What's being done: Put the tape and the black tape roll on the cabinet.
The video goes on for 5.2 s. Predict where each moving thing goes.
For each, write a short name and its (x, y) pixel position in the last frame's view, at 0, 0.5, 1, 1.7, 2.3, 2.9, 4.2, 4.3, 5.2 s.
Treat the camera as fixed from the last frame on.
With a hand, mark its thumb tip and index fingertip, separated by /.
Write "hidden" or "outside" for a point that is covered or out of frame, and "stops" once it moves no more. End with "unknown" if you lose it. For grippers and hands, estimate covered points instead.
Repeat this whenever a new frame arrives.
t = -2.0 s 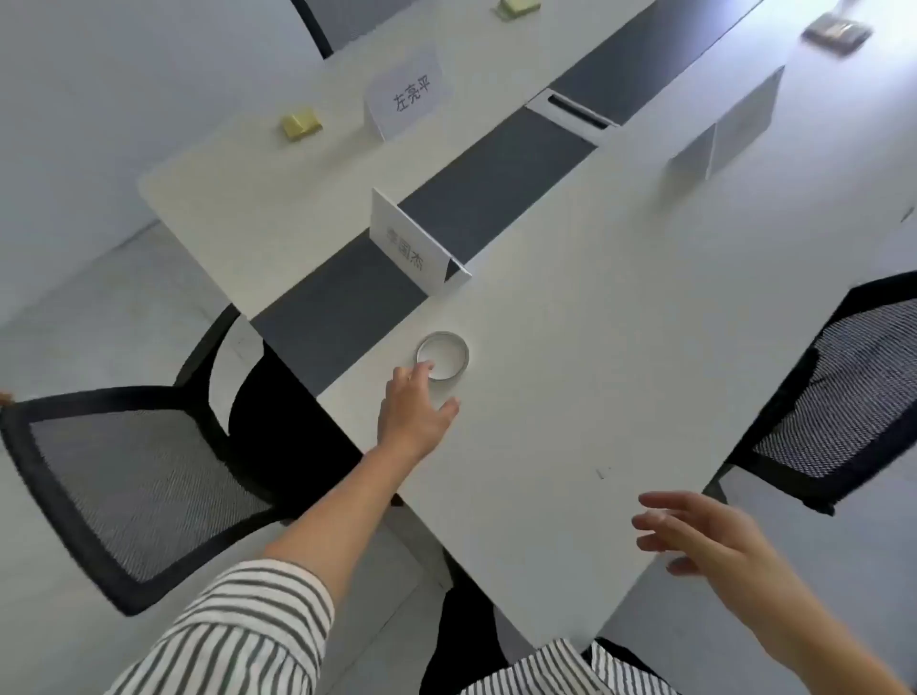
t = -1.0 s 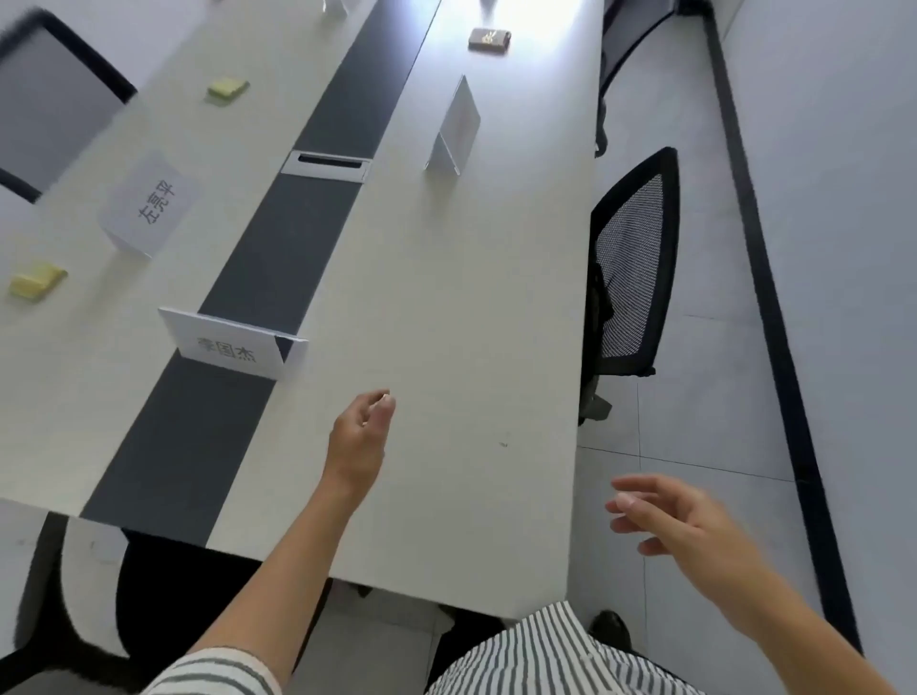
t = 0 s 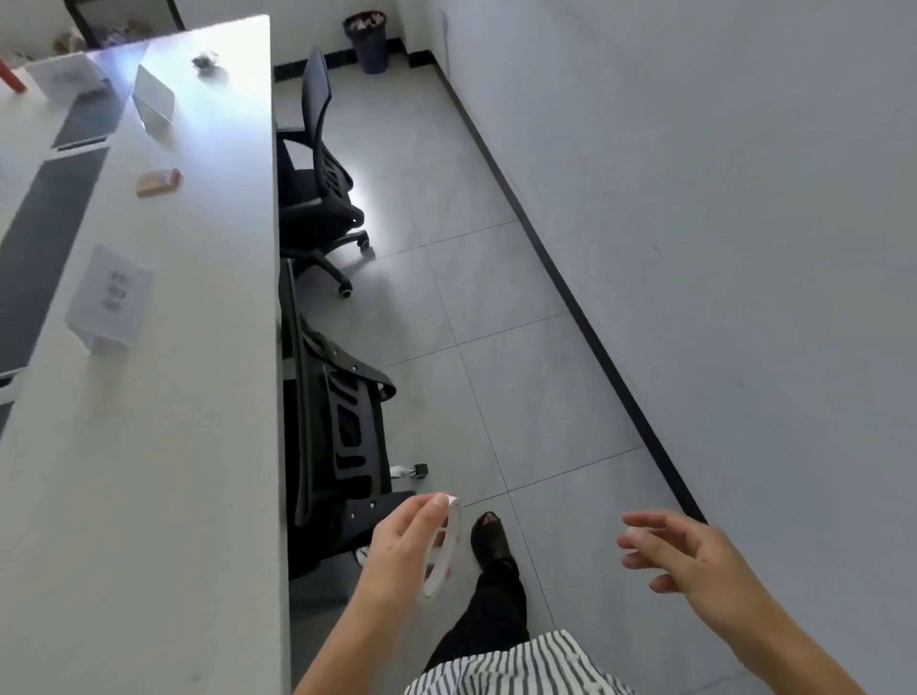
white tape roll: (441, 546) (455, 223) (422, 117) (252, 68) (165, 69) (137, 149) (210, 71) (241, 66) outside
small pink cartoon notebook: (158, 182) (158, 182) (158, 182) (158, 182) (158, 182) (155, 184) (295, 69) (329, 61) outside
left hand: (444, 495)/(463, 497) (460, 205)/(472, 214) (417, 102)/(422, 114) (240, 54)/(255, 74) (149, 62)/(169, 90) (119, 161)/(141, 166) (197, 65)/(216, 82) (230, 61)/(247, 76) outside
right hand: (629, 533)/(619, 522) (604, 255)/(598, 253) (528, 97)/(523, 102) (347, 64)/(343, 66) (224, 82)/(224, 88) (145, 179)/(131, 167) (249, 52)/(268, 58) (289, 47)/(299, 51) outside

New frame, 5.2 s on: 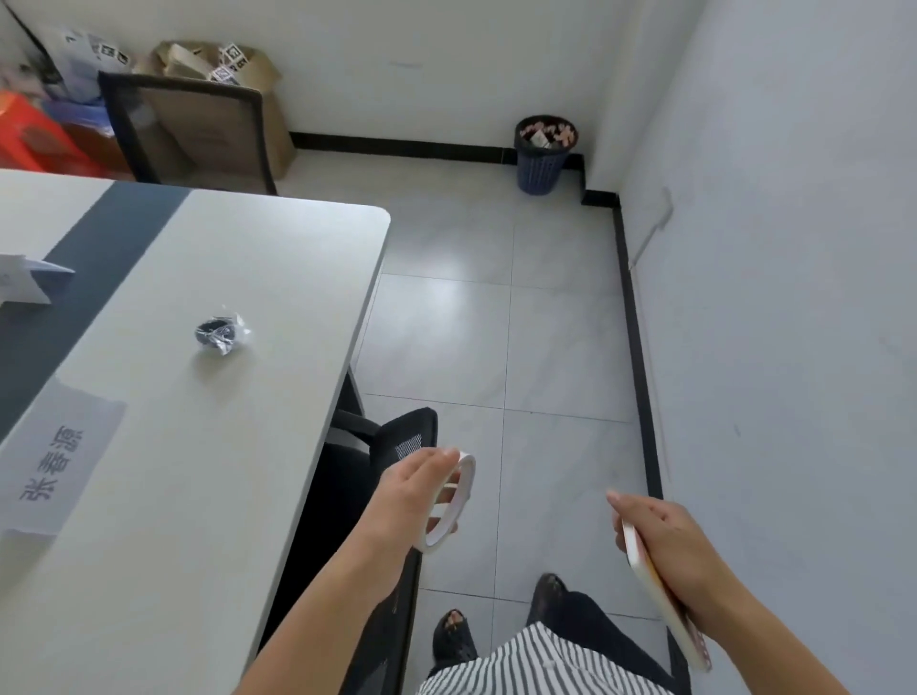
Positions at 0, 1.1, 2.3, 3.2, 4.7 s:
white tape roll: (447, 502) (355, 220) (308, 244) (242, 199) (684, 142)
small pink cartoon notebook: (665, 596) (473, 188) (229, 288) (275, 182) (531, 141)
black tape roll in clear wrap: (219, 334) (219, 334) (213, 329) (259, 214) (678, 165)
left hand: (454, 448)/(468, 468) (342, 189)/(359, 213) (287, 258)/(287, 259) (231, 191)/(226, 195) (708, 147)/(686, 147)
right hand: (607, 492)/(622, 542) (421, 161)/(440, 166) (193, 307)/(204, 300) (233, 198)/(247, 198) (572, 159)/(551, 146)

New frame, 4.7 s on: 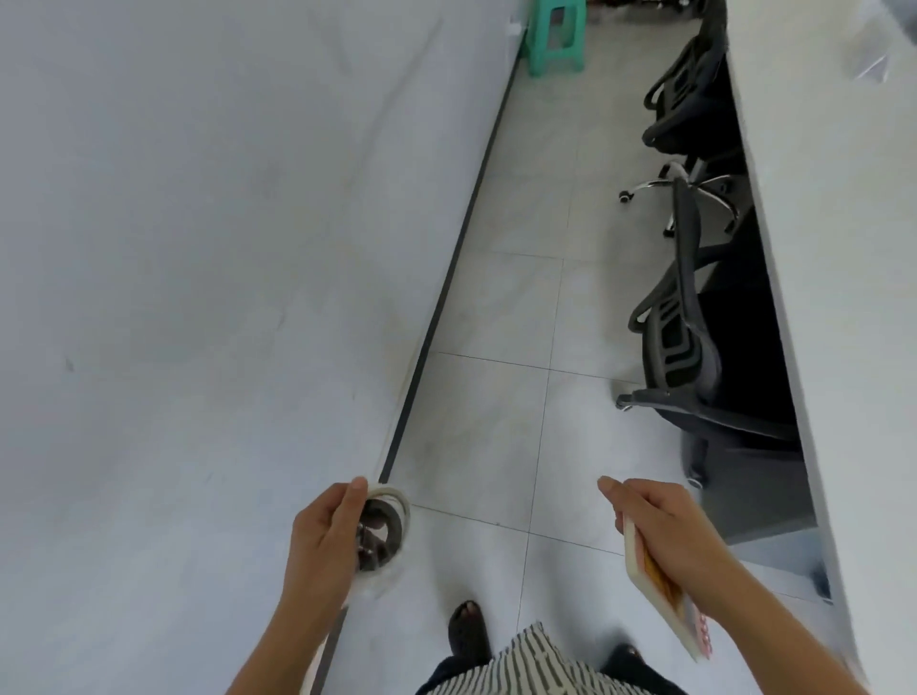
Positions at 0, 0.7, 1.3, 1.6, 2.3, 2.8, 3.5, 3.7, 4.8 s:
white tape roll: (381, 522) (419, 240) (472, 99) (501, 38) outside outside outside outside outside
small pink cartoon notebook: (665, 589) (585, 266) (587, 97) (594, 45) outside outside outside outside outside
black tape roll in clear wrap: (375, 533) (419, 224) (472, 78) (501, 15) outside outside outside outside outside
left hand: (362, 480)/(385, 504) (412, 207)/(426, 218) (468, 75)/(475, 82) (500, 16)/(506, 20) outside outside outside outside outside
right hand: (598, 479)/(633, 531) (553, 224)/(578, 246) (569, 77)/(580, 89) (583, 31)/(590, 43) outside outside outside outside outside

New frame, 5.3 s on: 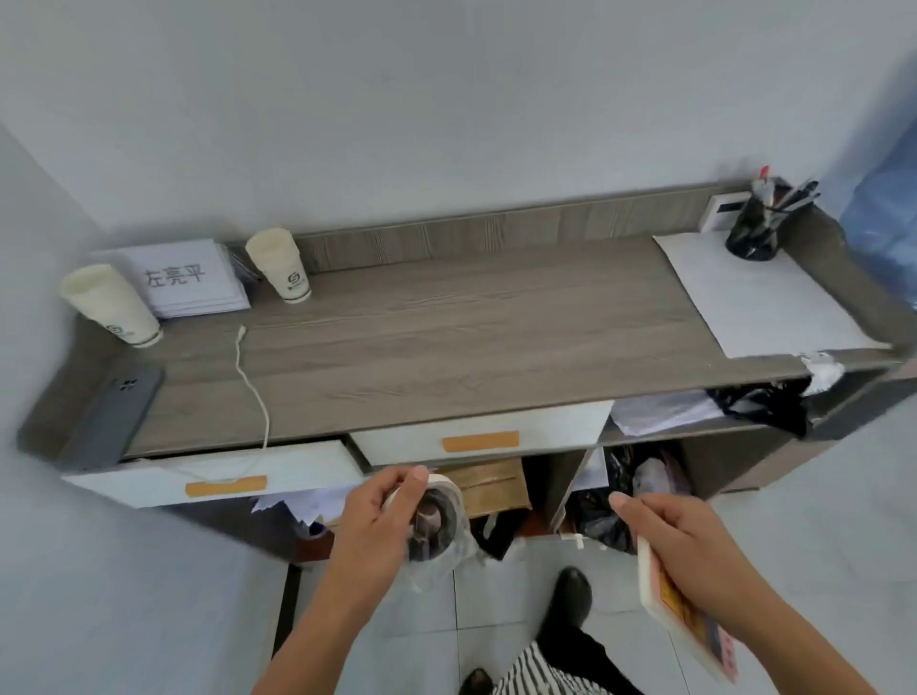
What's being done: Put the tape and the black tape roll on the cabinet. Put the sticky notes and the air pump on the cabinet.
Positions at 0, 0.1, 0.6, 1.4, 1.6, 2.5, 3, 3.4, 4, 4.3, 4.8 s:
white tape roll: (431, 512) (434, 470) (438, 308) (411, 270) (412, 274) (410, 278) (410, 278) (410, 278) hidden hidden hidden
small pink cartoon notebook: (685, 612) (666, 531) (593, 314) (482, 263) (475, 266) (466, 261) (466, 261) (466, 261) hidden hidden hidden
black tape roll in clear wrap: (428, 523) (433, 481) (439, 312) (413, 271) (415, 273) (414, 268) (414, 268) (414, 268) hidden hidden hidden
left hand: (420, 468)/(439, 483) (423, 430)/(441, 444) (428, 276)/(442, 283) (420, 279)/(415, 270) (419, 288)/(417, 270) (413, 266)/(416, 263) (427, 373)/(435, 374) (612, 482)/(628, 475) outside outside outside
right hand: (613, 497)/(665, 546) (598, 444)/(640, 480) (540, 276)/(572, 293) (480, 278)/(486, 265) (480, 282)/(476, 280) (500, 287)/(497, 282) (540, 418)/(540, 413) (746, 679)/(745, 661) outside outside unknown

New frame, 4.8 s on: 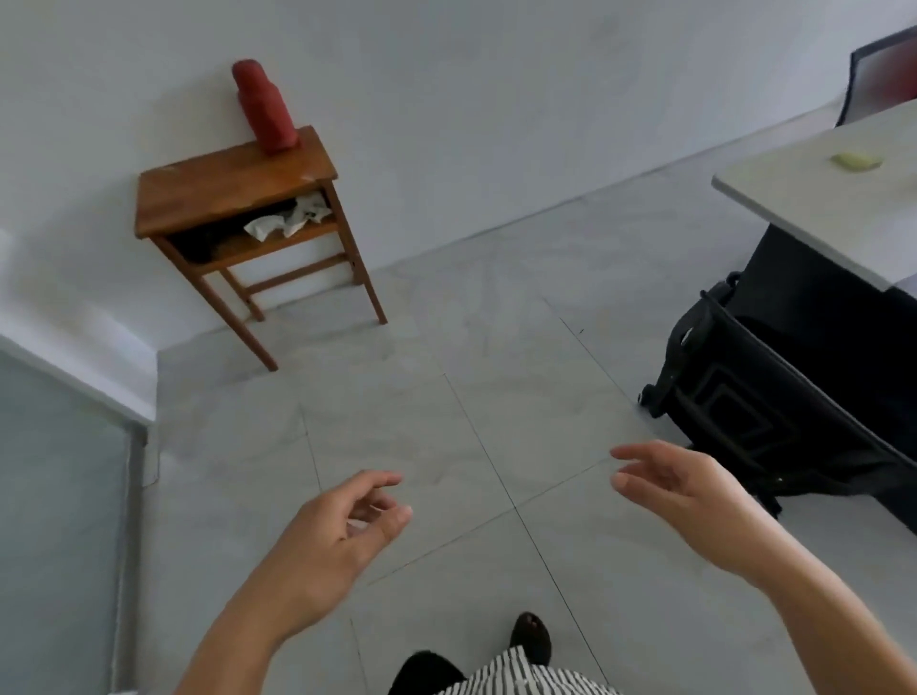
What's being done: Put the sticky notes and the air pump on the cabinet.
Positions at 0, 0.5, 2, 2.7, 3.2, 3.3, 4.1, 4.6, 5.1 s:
yellow sticky note pad: (857, 160) (857, 160) (857, 160) (857, 160) (857, 160) (857, 160) outside outside outside
left hand: (409, 514)/(412, 486) (432, 251)/(434, 249) (642, 11)/(644, 13) outside/(773, 4) (854, 9)/(857, 21) (864, 12)/(869, 22) outside outside outside
right hand: (610, 482)/(606, 460) (555, 250)/(554, 245) (694, 38)/(698, 40) (801, 26)/(807, 31) (831, 61)/(836, 72) (831, 81)/(838, 96) (906, 29)/outside outside outside

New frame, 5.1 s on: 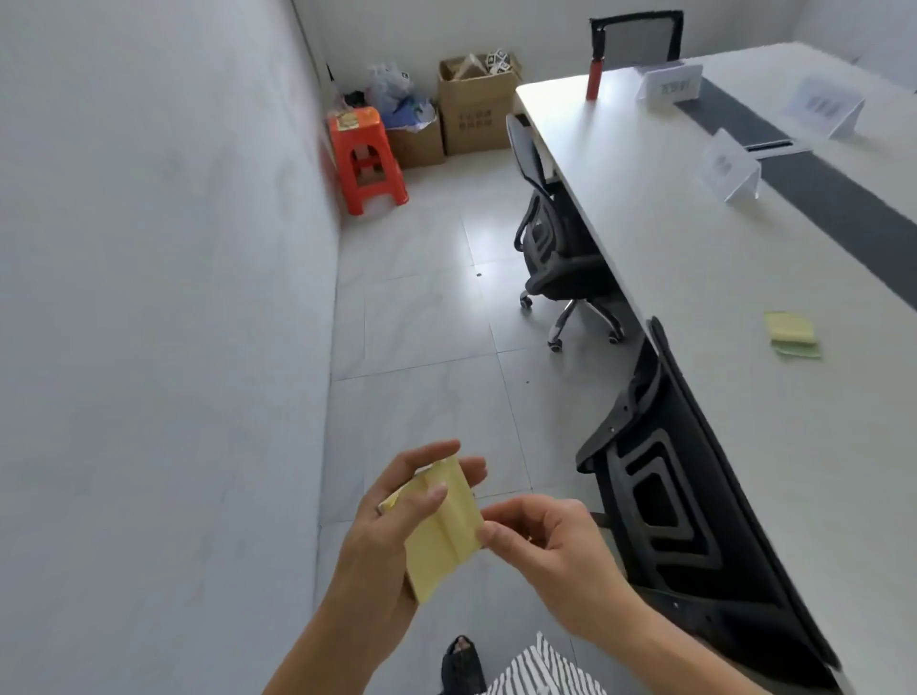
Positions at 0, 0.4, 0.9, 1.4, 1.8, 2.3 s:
yellow sticky note pad: (436, 526) (321, 432) (402, 253) (498, 176) (585, 145) (636, 137)
yellow sticky note pad with green sheet: (791, 332) (791, 332) (791, 332) (791, 332) (791, 332) (772, 325)
left hand: (449, 491)/(465, 448) (351, 390)/(360, 412) (427, 233)/(429, 250) (526, 170)/(522, 180) (612, 144)/(607, 155) (660, 142)/(656, 151)
right hand: (475, 525)/(470, 527) (455, 447)/(454, 444) (511, 279)/(510, 279) (608, 226)/(607, 227) (712, 255)/(721, 265) (743, 314)/(789, 319)

